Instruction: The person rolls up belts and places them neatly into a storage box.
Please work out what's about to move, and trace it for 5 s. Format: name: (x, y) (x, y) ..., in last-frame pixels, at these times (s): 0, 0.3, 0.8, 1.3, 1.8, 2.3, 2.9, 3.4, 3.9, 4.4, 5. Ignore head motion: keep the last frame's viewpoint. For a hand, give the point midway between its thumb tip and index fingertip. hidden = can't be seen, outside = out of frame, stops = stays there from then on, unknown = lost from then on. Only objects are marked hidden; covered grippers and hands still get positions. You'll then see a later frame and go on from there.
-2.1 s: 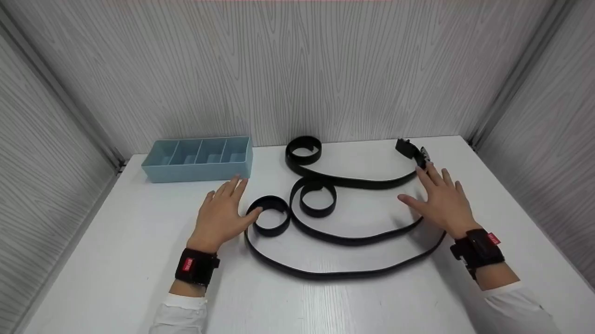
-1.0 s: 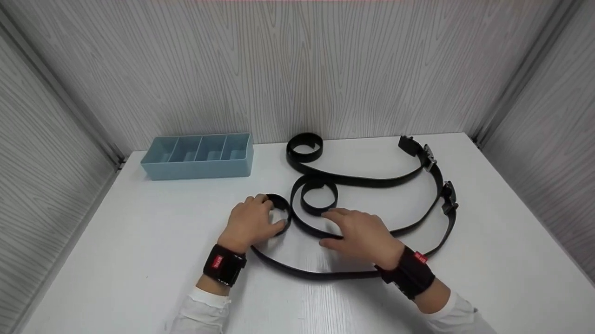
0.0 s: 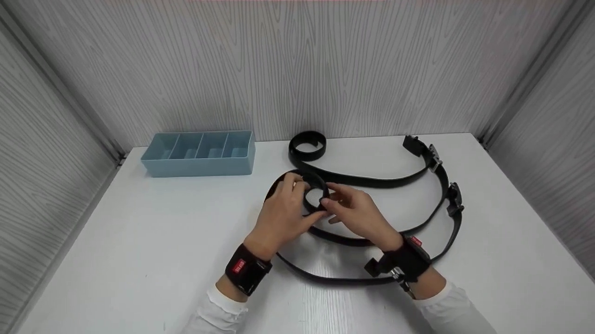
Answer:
black leather belt with buckle: (297, 273) (295, 271) (291, 273) (288, 272) (280, 284) (274, 286) (267, 284) (265, 281) (266, 278) (274, 275) (271, 272)
left hand: (313, 196) (310, 199) (308, 197) (314, 202) (310, 203) (299, 193) (294, 194) (291, 197) (297, 203) (295, 198) (297, 208)
right hand: (320, 187) (325, 186) (327, 185) (321, 188) (312, 202) (316, 198) (314, 186) (309, 192) (310, 200) (312, 190) (310, 202)

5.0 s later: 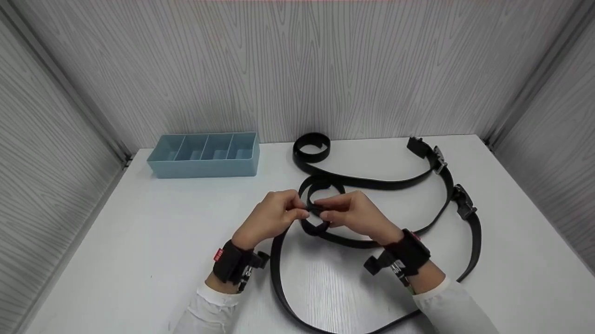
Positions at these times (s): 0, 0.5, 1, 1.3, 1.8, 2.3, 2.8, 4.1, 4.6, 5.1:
black leather belt with buckle: (275, 273) (282, 269) (277, 268) (282, 265) (279, 261) (284, 257) (281, 255) (288, 245) (287, 244) (292, 238)

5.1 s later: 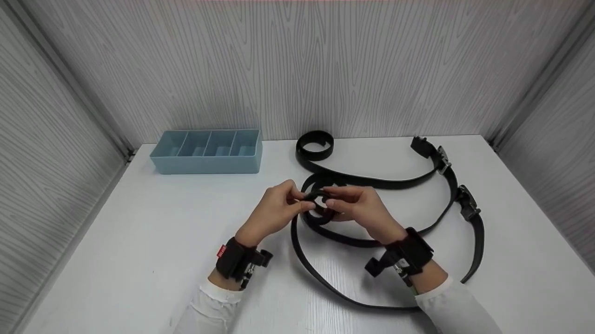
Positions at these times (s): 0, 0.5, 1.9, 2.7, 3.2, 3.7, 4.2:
black leather belt with buckle: (295, 236) (291, 238) (315, 222) (317, 224) (318, 233) (318, 222) (319, 233)
left hand: (304, 200) (307, 211) (305, 203) (305, 203) (308, 213) (304, 201) (308, 212)
right hand: (320, 192) (316, 203) (320, 194) (319, 196) (316, 207) (321, 192) (316, 206)

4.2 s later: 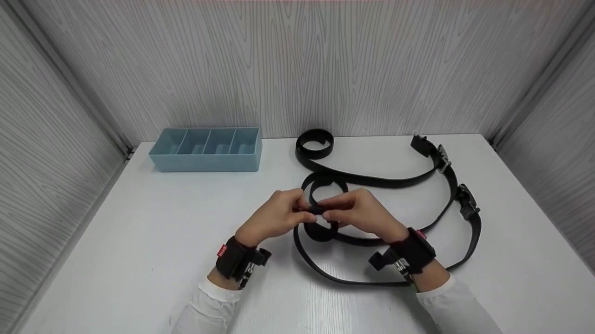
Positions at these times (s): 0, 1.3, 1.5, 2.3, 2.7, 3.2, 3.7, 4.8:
right hand: (316, 204) (321, 193) (321, 192) (319, 194) (320, 197) (320, 194) (318, 201) (316, 203)

